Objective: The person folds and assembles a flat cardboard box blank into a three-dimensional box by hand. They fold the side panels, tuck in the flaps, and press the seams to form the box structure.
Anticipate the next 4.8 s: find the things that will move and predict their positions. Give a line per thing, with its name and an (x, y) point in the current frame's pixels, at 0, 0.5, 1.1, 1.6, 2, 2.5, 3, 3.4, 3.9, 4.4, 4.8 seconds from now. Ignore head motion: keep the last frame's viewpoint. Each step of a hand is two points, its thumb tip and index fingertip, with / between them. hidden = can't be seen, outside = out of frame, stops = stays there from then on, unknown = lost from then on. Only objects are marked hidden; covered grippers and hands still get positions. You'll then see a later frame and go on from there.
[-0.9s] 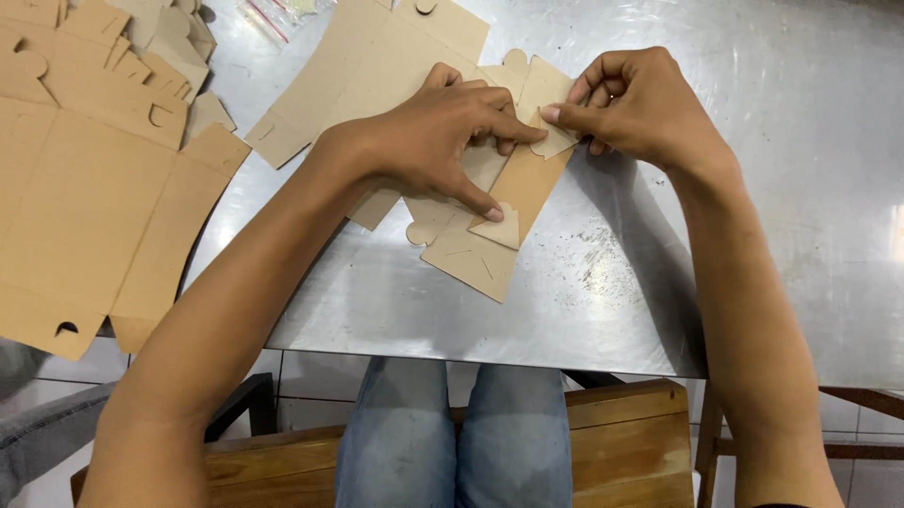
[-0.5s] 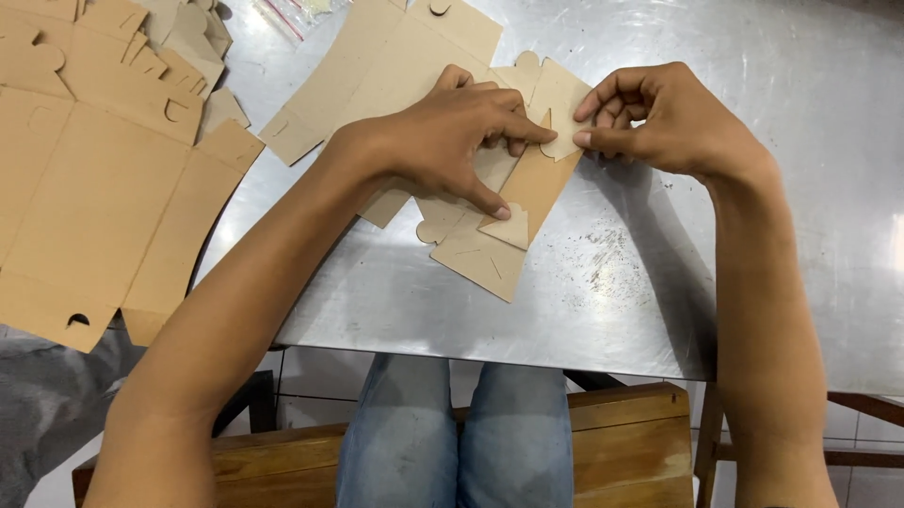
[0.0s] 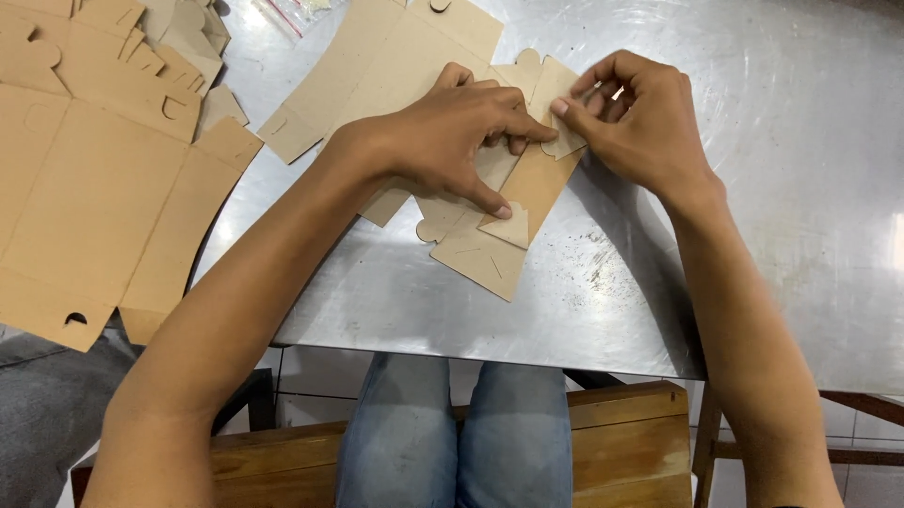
flat brown cardboard box blank: (441, 141) (444, 143) (446, 140) (448, 140) (448, 140) (449, 135) (445, 141) (456, 130) (465, 131) (467, 134) (465, 122)
left hand: (508, 222)/(557, 146) (511, 223)/(550, 154) (507, 223)/(535, 161) (511, 212)/(549, 151) (512, 210)/(558, 150) (510, 210)/(541, 157) (533, 205)/(545, 130) (553, 272)/(558, 193) (546, 262)/(570, 204) (512, 296)/(551, 202) (535, 254)/(552, 186)
right hand: (558, 109)/(575, 103) (519, 241)/(519, 70) (494, 232)/(520, 68) (512, 242)/(519, 72) (521, 250)/(526, 70) (495, 234)/(530, 61) (541, 213)/(538, 65) (611, 132)/(587, 125) (628, 99)/(616, 74) (629, 65)/(635, 32) (643, 44)/(648, 36)

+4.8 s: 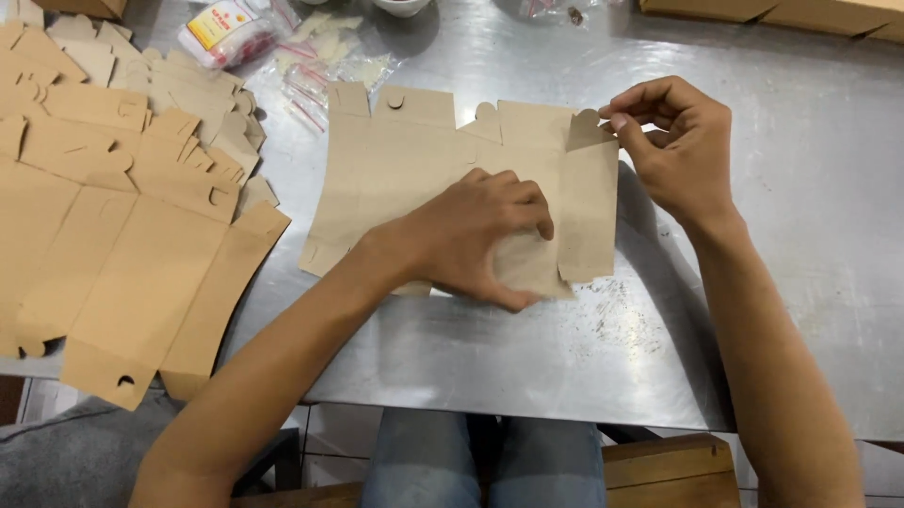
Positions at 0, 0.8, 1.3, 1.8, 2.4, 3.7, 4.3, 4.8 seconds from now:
flat brown cardboard box blank: (460, 190) (475, 207) (521, 208) (486, 209) (459, 201) (466, 207) (459, 200) (462, 200)
left hand: (531, 306)/(543, 242) (488, 272)/(510, 160) (508, 264)/(536, 154) (529, 268)/(538, 155) (431, 107)/(470, 55) (513, 277)/(521, 133) stops
right hand: (614, 115)/(616, 108) (599, 186)/(616, 122) (648, 125)/(659, 75) (619, 116)/(575, 100) (519, 209)/(508, 181) (539, 146)/(556, 95) (516, 247)/(548, 95) (522, 217)/(557, 88)

